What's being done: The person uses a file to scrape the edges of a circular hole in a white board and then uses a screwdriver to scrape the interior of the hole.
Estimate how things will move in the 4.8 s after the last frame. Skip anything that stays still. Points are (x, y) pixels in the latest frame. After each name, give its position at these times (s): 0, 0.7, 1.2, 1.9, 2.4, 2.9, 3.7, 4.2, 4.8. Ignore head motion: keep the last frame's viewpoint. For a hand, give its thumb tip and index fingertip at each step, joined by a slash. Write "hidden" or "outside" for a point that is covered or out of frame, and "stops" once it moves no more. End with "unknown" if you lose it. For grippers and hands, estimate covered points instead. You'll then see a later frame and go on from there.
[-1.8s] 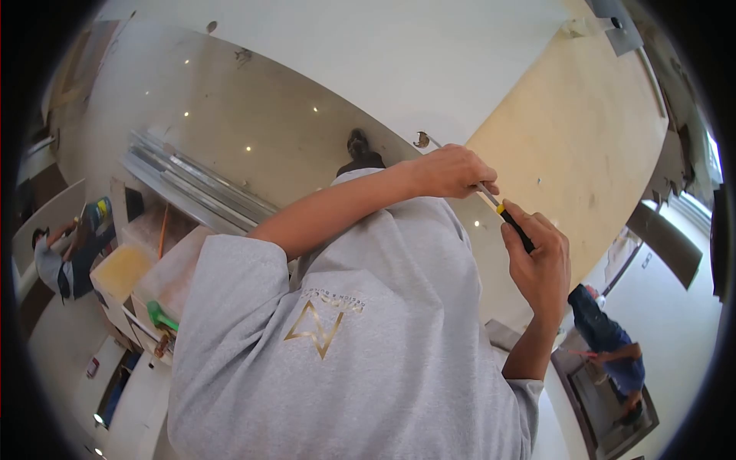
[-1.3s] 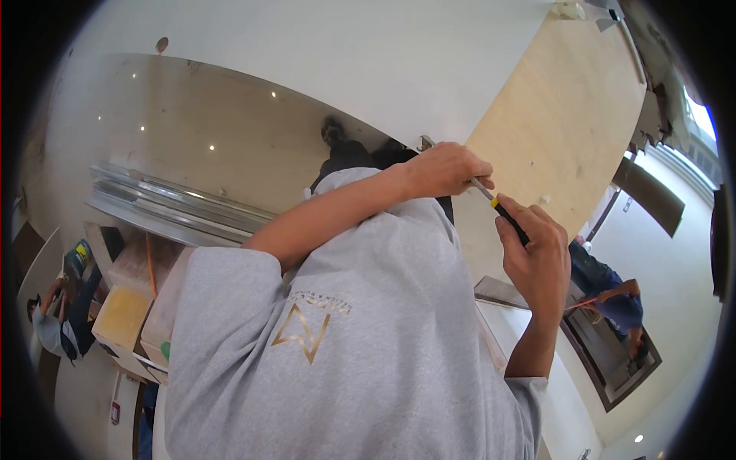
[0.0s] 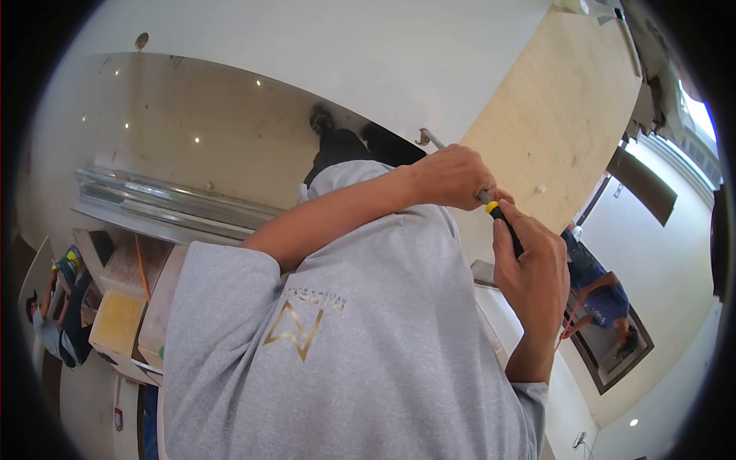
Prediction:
metal file with black and yellow handle: (482, 195) (463, 196) (480, 192) (471, 194) (470, 196) (447, 199) (444, 201) (451, 182) (485, 174)
left hand: (489, 190)/(484, 197) (490, 192)/(470, 191) (503, 193)/(464, 189) (497, 192)/(453, 189) (493, 190)/(453, 187) (475, 188)/(442, 191) (472, 184)/(442, 191) (483, 170)/(445, 179) (507, 170)/(469, 169)
right hand: (502, 227)/(503, 208) (472, 233)/(473, 202) (500, 224)/(501, 207) (484, 225)/(489, 207) (487, 226)/(489, 210) (459, 235)/(463, 212) (454, 242)/(455, 217) (467, 211)/(468, 200) (514, 189)/(513, 182)

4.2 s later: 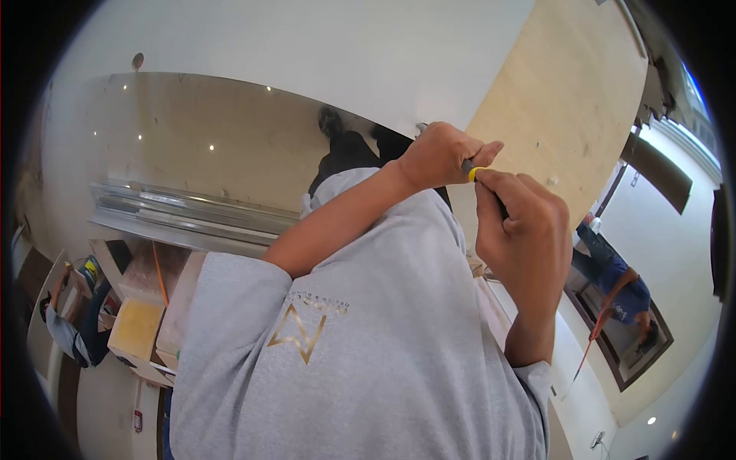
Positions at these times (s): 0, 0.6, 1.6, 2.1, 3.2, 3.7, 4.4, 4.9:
metal file with black and yellow handle: (467, 166) (501, 157) (489, 163) (494, 166) (470, 182) (490, 172) (482, 182) (503, 174)
left hand: (498, 153)/(460, 165) (523, 153)/(484, 154) (513, 158)/(484, 159) (509, 179)/(490, 174) (502, 182)/(485, 179) (502, 186)/(497, 177) (510, 193)/(484, 188) (523, 180)/(501, 177)
right hand: (485, 193)/(485, 181) (531, 168)/(530, 161) (505, 188)/(508, 180) (516, 187)/(519, 177) (480, 222)/(478, 202) (510, 196)/(513, 182) (491, 217)/(490, 198) (524, 201)/(524, 183)

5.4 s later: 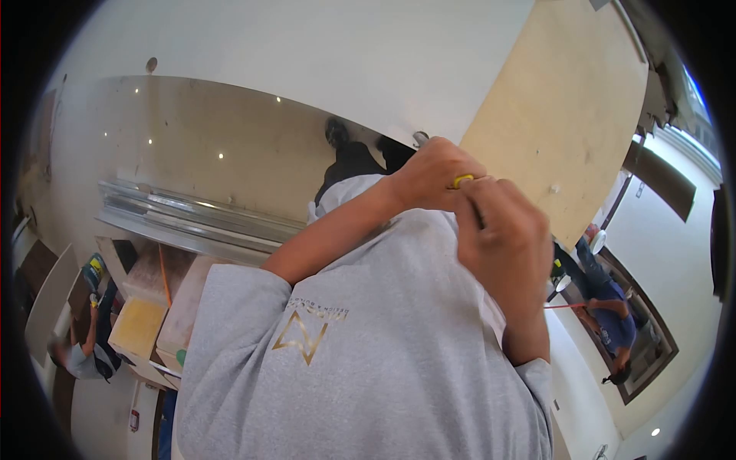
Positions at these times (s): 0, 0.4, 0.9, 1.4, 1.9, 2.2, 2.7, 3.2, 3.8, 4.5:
metal file with black and yellow handle: (458, 177) (482, 171) (448, 189) (474, 170) (439, 175) (451, 166) (470, 174) (454, 184) (450, 204) (459, 209)
left hand: (478, 189)/(460, 182) (491, 188)/(479, 181) (470, 208)/(456, 197) (495, 181)/(480, 178) (480, 179)/(448, 181) (480, 188)/(460, 176) (485, 192)/(476, 185) (464, 210)/(467, 202) (473, 229)/(455, 215) (475, 226)/(466, 218)
right hand: (470, 202)/(469, 185) (501, 190)/(503, 182) (458, 222)/(454, 210) (501, 183)/(502, 176) (450, 201)/(448, 195) (469, 178)/(471, 178) (499, 180)/(504, 181) (470, 201)/(474, 198) (457, 242)/(456, 231) (470, 247)/(471, 238)

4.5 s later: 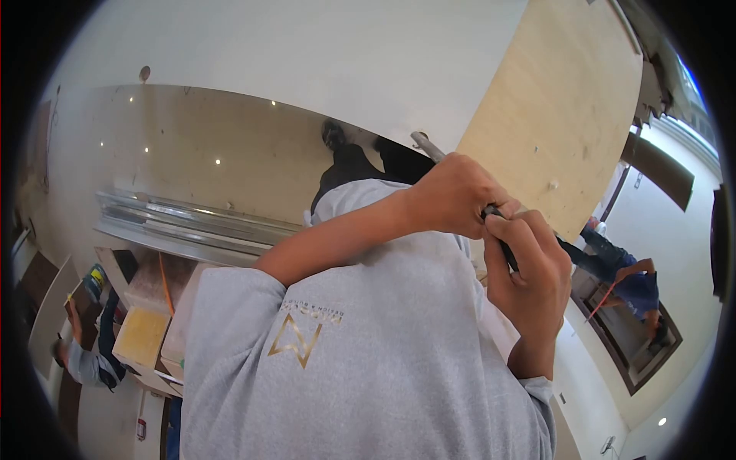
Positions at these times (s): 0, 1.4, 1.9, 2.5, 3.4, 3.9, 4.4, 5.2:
metal file with black and yellow handle: (478, 200) (484, 193) (493, 187) (494, 188) (495, 187) (481, 200) (485, 202) (479, 222)
left hand: (492, 218)/(483, 209) (514, 195)/(484, 198) (519, 191)/(491, 192) (519, 198)/(494, 196) (523, 185)/(495, 191) (491, 210)/(486, 205) (483, 219)/(488, 218) (499, 227)/(491, 226)
right hand: (493, 237)/(495, 227) (496, 221)/(500, 215) (505, 216)/(508, 209) (509, 217)/(512, 208) (510, 215)/(513, 206) (493, 235)/(495, 231) (500, 231)/(504, 222) (489, 256)/(487, 251)

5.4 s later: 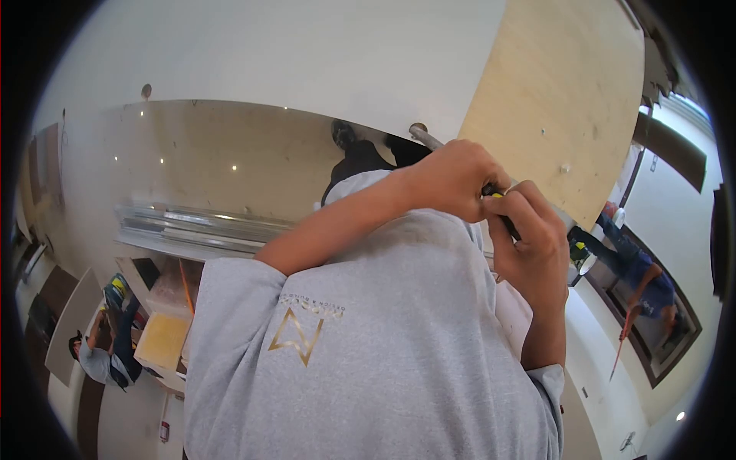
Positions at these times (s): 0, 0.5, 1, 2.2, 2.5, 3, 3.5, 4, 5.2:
metal file with black and yellow handle: (477, 182) (475, 176) (481, 178) (476, 202) (485, 201) (477, 202) (482, 193) (463, 184) (498, 184)
left hand: (491, 206)/(484, 198) (481, 196)/(470, 186) (485, 194)/(477, 185) (482, 212)/(471, 205) (499, 221)/(485, 213) (508, 210)/(470, 211) (505, 200)/(475, 200) (493, 185)/(460, 194) (410, 138)/(408, 124)
right hand: (491, 212)/(493, 205) (490, 201)/(494, 183) (497, 202)/(502, 183) (503, 224)/(499, 199) (507, 240)/(508, 215) (496, 243)/(493, 211) (501, 228)/(501, 200) (487, 229)/(474, 192) (527, 228)/(534, 205)

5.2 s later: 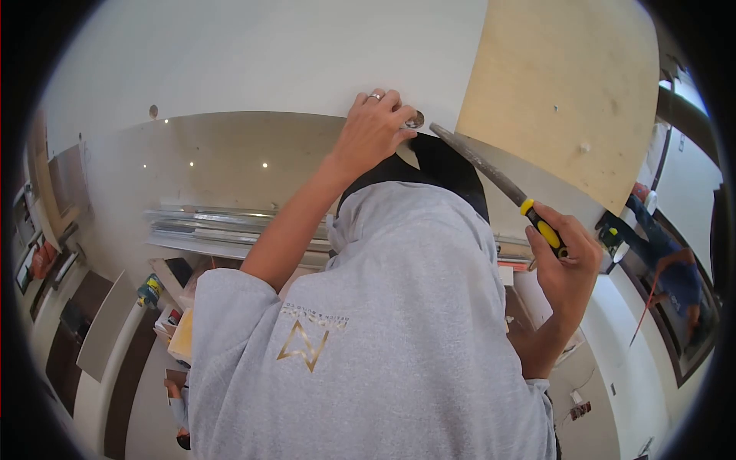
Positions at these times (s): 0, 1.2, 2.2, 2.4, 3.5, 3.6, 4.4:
metal file with black and yellow handle: (504, 184) (583, 170) (540, 216) (499, 242) (457, 255) (463, 250) (485, 176)
left hand: (414, 135)/(411, 121) (386, 291)/(383, 293) (336, 248)/(335, 246) (318, 213)/(304, 203) (431, 323)/(453, 327) (442, 322)/(462, 326) (546, 252)/(551, 239)
right hand: (536, 232)/(543, 206) (601, 197)/(603, 179) (550, 262)/(525, 234) (502, 286)/(478, 263) (484, 207)/(471, 188) (476, 203)/(469, 182) (436, 151)/(440, 132)

